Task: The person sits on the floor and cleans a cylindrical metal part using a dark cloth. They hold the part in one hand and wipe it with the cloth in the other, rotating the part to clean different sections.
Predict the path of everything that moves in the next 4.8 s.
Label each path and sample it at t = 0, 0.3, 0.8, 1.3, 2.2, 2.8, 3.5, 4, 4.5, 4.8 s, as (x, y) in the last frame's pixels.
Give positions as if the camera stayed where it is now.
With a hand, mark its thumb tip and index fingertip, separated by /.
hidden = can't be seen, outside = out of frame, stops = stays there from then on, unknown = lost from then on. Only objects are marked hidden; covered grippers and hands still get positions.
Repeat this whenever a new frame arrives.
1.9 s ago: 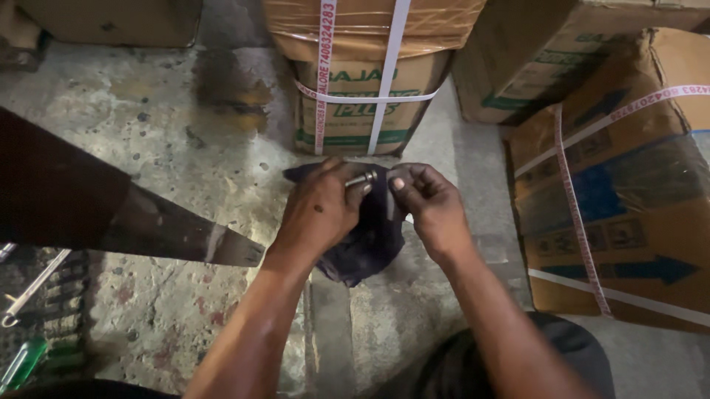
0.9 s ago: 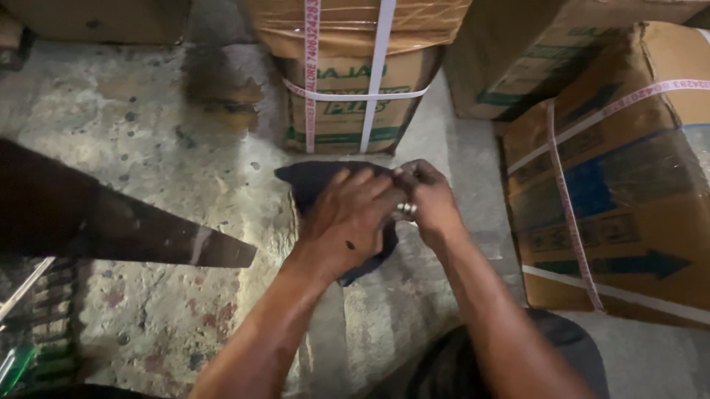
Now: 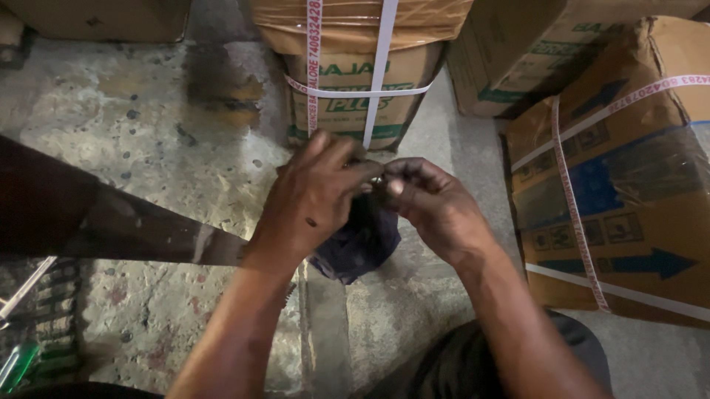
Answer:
cylindrical metal piston with spring: (373, 180) (360, 170) (335, 196) (339, 200) (338, 206) (331, 197) (334, 194) (340, 205) stops
small gray piece of emery cloth: (382, 188) (393, 181) (360, 205) (350, 217) (358, 226) (361, 212) (360, 209) (357, 226) (348, 229) (352, 230)
left hand: (350, 183)/(383, 168) (366, 183)/(371, 156) (259, 129)/(292, 149) (268, 127)/(296, 142) (254, 121)/(294, 130) (239, 120)/(280, 124) (239, 116)/(283, 124) (241, 117)/(289, 123) (242, 113)/(295, 129) (245, 122)/(300, 126)
right hand: (392, 185)/(388, 177) (382, 189)/(389, 176) (349, 211)/(359, 198) (362, 205)/(362, 201) (366, 197)/(352, 202) (338, 229)/(345, 215) (344, 219)/(359, 191) (367, 201)/(350, 208) (356, 208)/(357, 222) (360, 205)/(351, 217)

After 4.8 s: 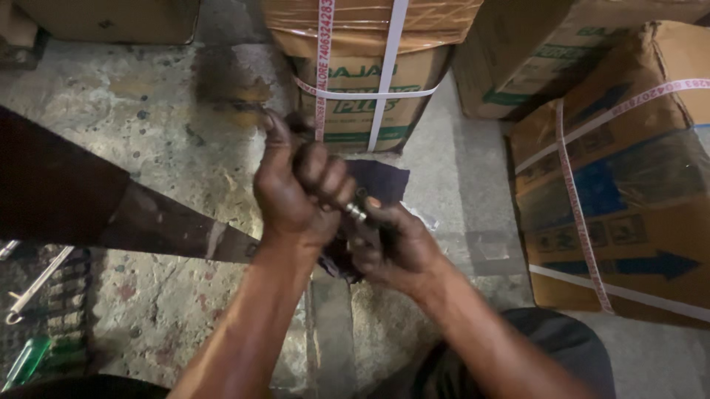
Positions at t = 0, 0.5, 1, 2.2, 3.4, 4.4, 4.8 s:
cylindrical metal piston with spring: (349, 208) (348, 214) (349, 212) (341, 204) (329, 201) stops
left hand: (257, 123)/(309, 127) (249, 125)/(306, 136) (241, 126)/(309, 140) (221, 123)/(299, 142) (220, 121)/(286, 137) (206, 127)/(287, 135) (202, 128)/(284, 132)
right hand: (368, 204)/(358, 216) (371, 200)/(362, 208) (375, 207)/(373, 227) (359, 204)/(366, 210) (342, 217)/(357, 213) (365, 203)/(365, 212) (358, 206)/(368, 222)

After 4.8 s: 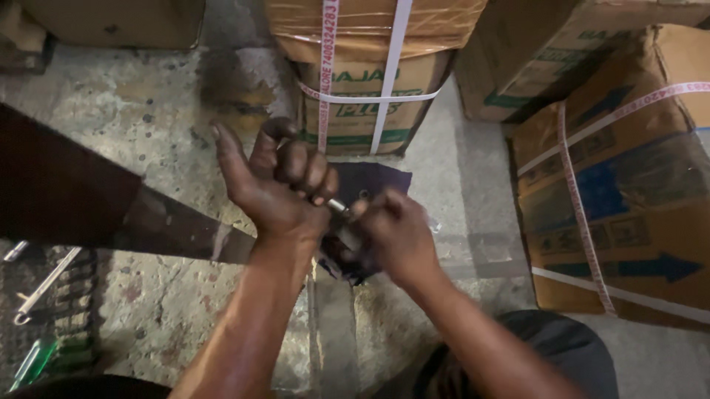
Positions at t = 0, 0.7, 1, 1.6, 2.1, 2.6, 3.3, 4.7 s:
small gray piece of emery cloth: (352, 233) (357, 235) (357, 232) (361, 235) (360, 236) (366, 225) (358, 230) (360, 238)
left hand: (207, 132)/(287, 136) (202, 137)/(285, 140) (202, 138)/(288, 141) (197, 146)/(287, 132) (225, 125)/(301, 138) (217, 131)/(299, 137) (215, 138)/(299, 138) (225, 129)/(302, 140)
right hand: (359, 208)/(369, 224) (364, 204)/(363, 218) (361, 204)/(371, 214) (367, 202)/(368, 207) (362, 207)/(360, 213) (349, 219)/(366, 221) (362, 206)/(367, 215) (362, 208)/(356, 218)

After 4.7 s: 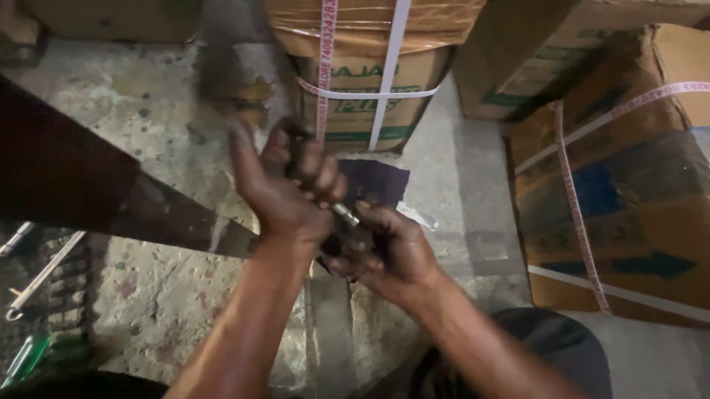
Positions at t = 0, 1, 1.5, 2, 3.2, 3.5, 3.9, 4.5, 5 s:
cylindrical metal piston with spring: (338, 208) (337, 202) (331, 201) (322, 187) (329, 197) (331, 196) (324, 194) (326, 214) (337, 235)
small gray piece of emery cloth: (357, 236) (366, 220) (347, 217) (357, 201) (369, 211) (369, 217) (388, 193) (386, 189) (394, 157)
left hand: (221, 125)/(299, 137) (209, 132)/(292, 136) (199, 133)/(286, 134) (251, 129)/(296, 141) (217, 134)/(277, 143) (213, 132)/(280, 139) (209, 129)/(274, 139) (300, 111)/(326, 142) (381, 170)/(382, 169)
right hand: (359, 206)/(353, 216) (346, 213)/(356, 204) (335, 225)/(346, 220) (350, 218)/(356, 204) (360, 220)/(367, 208) (363, 237)/(390, 227) (399, 178)/(384, 172) (394, 176)/(388, 166) (415, 168)/(427, 138)

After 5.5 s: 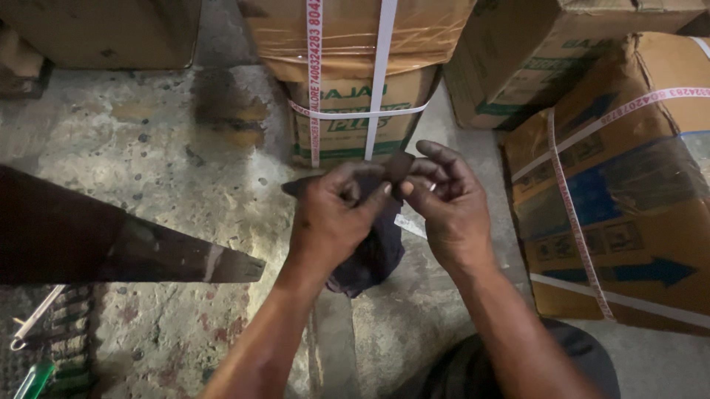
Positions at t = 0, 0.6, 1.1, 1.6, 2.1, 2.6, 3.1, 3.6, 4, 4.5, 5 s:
cylindrical metal piston with spring: (345, 251) (355, 250) (346, 249) (336, 249) (334, 229) (323, 223) (320, 225) (322, 226) (331, 209) (380, 204) (354, 223)
small gray piece of emery cloth: (397, 170) (391, 183) (409, 167) (388, 184) (396, 185) (363, 210) (344, 227) (368, 215) (369, 222) (407, 184) (400, 212)
left hand: (388, 195)/(386, 171) (380, 185)/(381, 192) (360, 174)/(362, 155) (376, 184)/(373, 161) (298, 143)/(321, 147) (269, 131)/(298, 144) (260, 134)/(299, 137) (255, 133)/(300, 132) (296, 147)/(296, 127) (372, 218)/(361, 208) (345, 229)/(338, 212)
right hand: (408, 188)/(419, 148) (413, 186)/(415, 158) (410, 187)/(405, 176) (413, 208)/(384, 193) (404, 188)/(395, 179) (377, 223)/(357, 207) (365, 235)/(338, 227) (383, 230)/(359, 212) (381, 218)/(368, 210) (402, 177)/(400, 184) (386, 205)/(390, 197)

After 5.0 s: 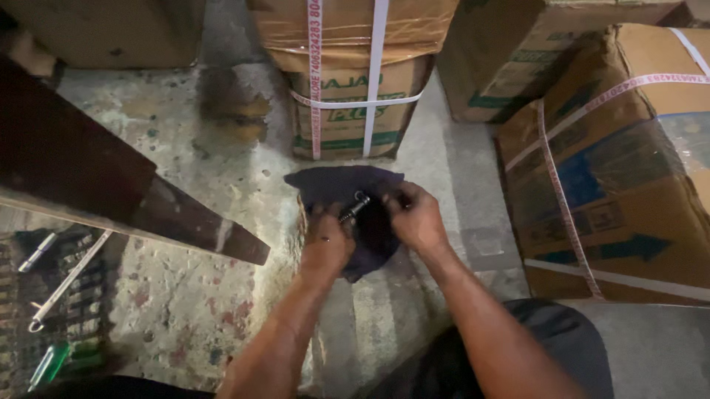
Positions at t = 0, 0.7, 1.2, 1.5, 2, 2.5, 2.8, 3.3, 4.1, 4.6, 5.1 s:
cylindrical metal piston with spring: (353, 211) (370, 165) (379, 160) (374, 156) (373, 158) (368, 157) (370, 156) (378, 161) (370, 154) (373, 154) (377, 159)
small gray piece of emery cloth: (397, 198) (366, 173) (368, 170) (369, 169) (380, 155) (378, 154) (370, 167) (370, 169) (374, 164) (385, 163) (388, 157)
left hand: (345, 216)/(338, 200) (365, 176)/(368, 173) (354, 170)/(366, 165) (351, 165)/(363, 173) (358, 167)/(367, 172) (348, 161)/(355, 176) (343, 161)/(358, 169) (348, 168)/(362, 165) (345, 160)/(357, 172) (361, 164)/(360, 152) (368, 171)/(361, 163)
right hand: (384, 192)/(387, 185) (389, 190)/(376, 159) (389, 188)/(377, 163) (392, 188)/(380, 163) (402, 171)/(391, 154) (392, 173)/(383, 155) (382, 179)/(378, 166) (388, 179)/(380, 159) (385, 182)/(382, 164) (392, 176)/(392, 162) (394, 165)/(393, 152)

